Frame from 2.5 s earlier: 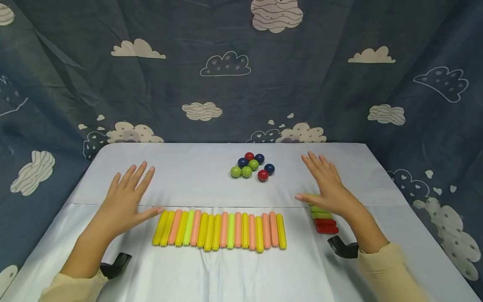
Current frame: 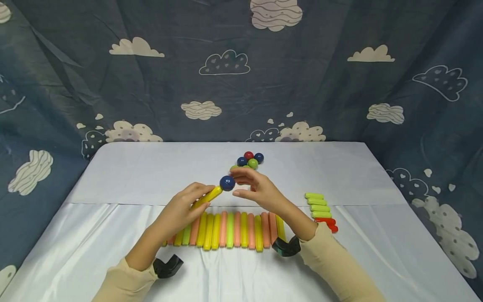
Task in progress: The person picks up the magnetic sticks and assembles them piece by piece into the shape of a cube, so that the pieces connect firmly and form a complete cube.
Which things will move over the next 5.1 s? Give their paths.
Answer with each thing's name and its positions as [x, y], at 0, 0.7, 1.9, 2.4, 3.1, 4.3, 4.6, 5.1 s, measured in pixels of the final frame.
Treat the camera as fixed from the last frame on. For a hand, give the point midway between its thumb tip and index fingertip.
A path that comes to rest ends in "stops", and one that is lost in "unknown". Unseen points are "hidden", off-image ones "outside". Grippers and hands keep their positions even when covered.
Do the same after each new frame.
long yellow magnetic stick: [207, 198] [202, 193] [206, 197] [210, 200] [201, 207] [201, 209] [197, 206] [195, 202]
blue magnetic ball: [227, 183] [207, 172] [211, 176] [213, 180] [199, 180] [195, 185] [190, 183] [183, 178]
long yellow magnetic stick: hidden [280, 230] [244, 184] [241, 184] [228, 178] [224, 182] [219, 176] [212, 169]
red magnetic ball: [258, 178] [258, 178] [258, 178] [258, 178] [258, 178] [247, 177] [239, 169] [232, 159]
left hand: [220, 196] [212, 183] [216, 188] [221, 188] [220, 179] [219, 183] [215, 179] [208, 174]
right hand: [240, 182] [280, 218] [246, 183] [242, 184] [249, 183] [258, 176] [272, 188] [285, 219]

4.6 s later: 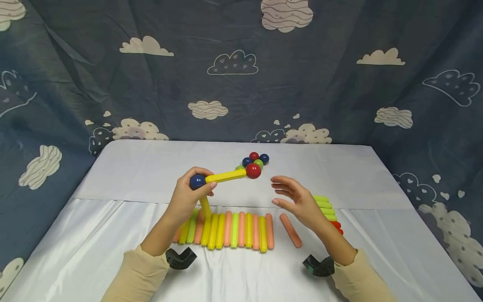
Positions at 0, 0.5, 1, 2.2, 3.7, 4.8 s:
long yellow magnetic stick: [205, 206] [203, 202] [206, 202] [225, 194] [222, 192] [221, 198]
blue magnetic ball: [198, 182] [191, 178] [193, 179] [206, 192] [201, 193] [200, 197]
long yellow magnetic stick: [226, 176] [218, 169] [219, 170] [213, 171] [203, 175] [203, 178]
red magnetic ball: [253, 170] [246, 161] [246, 160] [219, 150] [205, 152] [206, 158]
long pink magnetic stick: [291, 230] [290, 230] [272, 188] [241, 156] [226, 152] [225, 162]
left hand: [222, 179] [215, 174] [216, 174] [218, 180] [221, 151] [215, 158]
right hand: [278, 189] [290, 221] [274, 186] [242, 155] [246, 170] [251, 164]

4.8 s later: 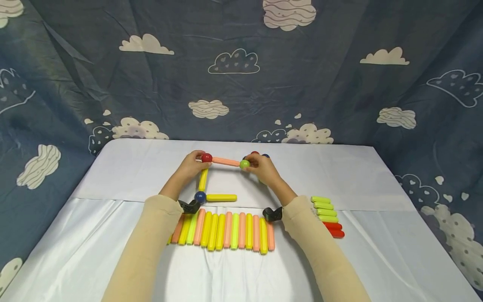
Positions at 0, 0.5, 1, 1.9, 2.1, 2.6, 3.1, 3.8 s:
green magnetic ball: hidden hidden [266, 176] [245, 193] [244, 193] [244, 199] stops
long pink magnetic stick: [271, 235] [271, 235] [271, 235] [271, 235] [271, 235] [278, 239] [268, 197] [246, 182]
left hand: [216, 158] [217, 165] [225, 198] [226, 194] [226, 194] [226, 197] [217, 185] [216, 186]
right hand: [251, 164] [255, 165] [268, 175] [253, 190] [262, 195] [278, 224] [272, 184] [254, 169]

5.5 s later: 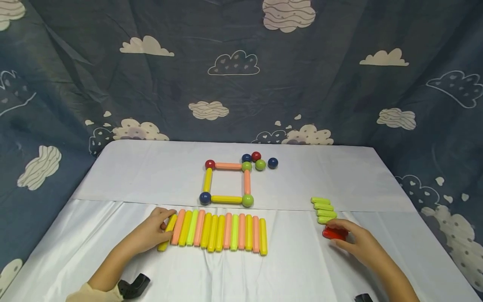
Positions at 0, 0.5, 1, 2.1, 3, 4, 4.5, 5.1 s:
long yellow magnetic stick: [168, 232] [165, 227] [184, 195] [227, 172] [224, 172] [224, 177] [220, 176] [220, 176]
short red magnetic stick: [334, 234] [333, 237] [293, 201] [239, 188] [239, 190] [239, 189] [235, 190] [235, 190]
left hand: [183, 221] [180, 214] [191, 185] [230, 161] [223, 164] [223, 171] [214, 169] [192, 214]
right hand: [333, 230] [337, 236] [298, 201] [244, 190] [237, 178] [237, 182] [253, 163] [265, 165]

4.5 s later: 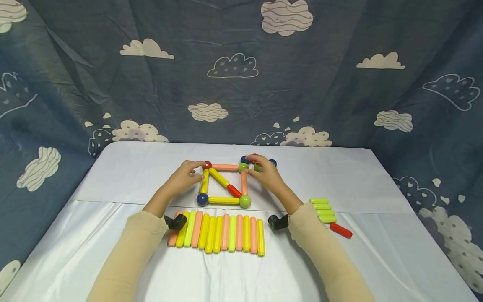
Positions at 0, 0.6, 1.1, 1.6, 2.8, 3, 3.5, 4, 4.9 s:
long pink magnetic stick: [173, 237] [176, 227] [174, 232] [190, 188] [202, 188] stops
green magnetic ball: [258, 167] [258, 168] [259, 168] [252, 163] [201, 173] stops
long yellow magnetic stick: [260, 237] [260, 237] [260, 237] [260, 237] [260, 237] [260, 237] [260, 237] [264, 237] [234, 178]
left hand: [213, 170] [191, 215] [188, 219] [198, 181] [209, 176] stops
right hand: [252, 165] [264, 166] [265, 166] [258, 162] [215, 172] [236, 183] [263, 224] [265, 227] [236, 177]

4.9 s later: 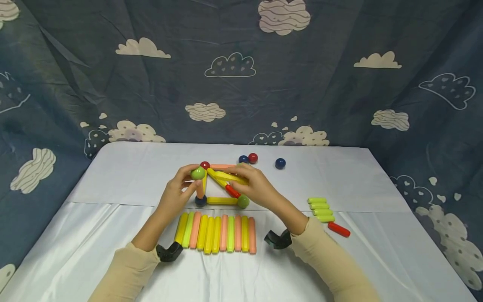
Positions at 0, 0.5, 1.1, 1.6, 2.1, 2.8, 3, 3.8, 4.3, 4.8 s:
long yellow magnetic stick: [232, 178] [222, 174] [221, 173] [218, 170] [220, 169] [221, 170] stops
blue magnetic ball: [280, 164] [280, 164] [280, 164] [280, 163] [273, 159] [246, 170] [247, 171] stops
long pink magnetic stick: [252, 236] [252, 236] [252, 236] [252, 236] [252, 236] [252, 236] [252, 236] [254, 238] [252, 204] [246, 189]
left hand: [207, 174] [208, 173] [218, 174] stops
right hand: [234, 177] [225, 173] [235, 170] [279, 159] [277, 157] [255, 169] [260, 182] [258, 225] [256, 194] [253, 182]

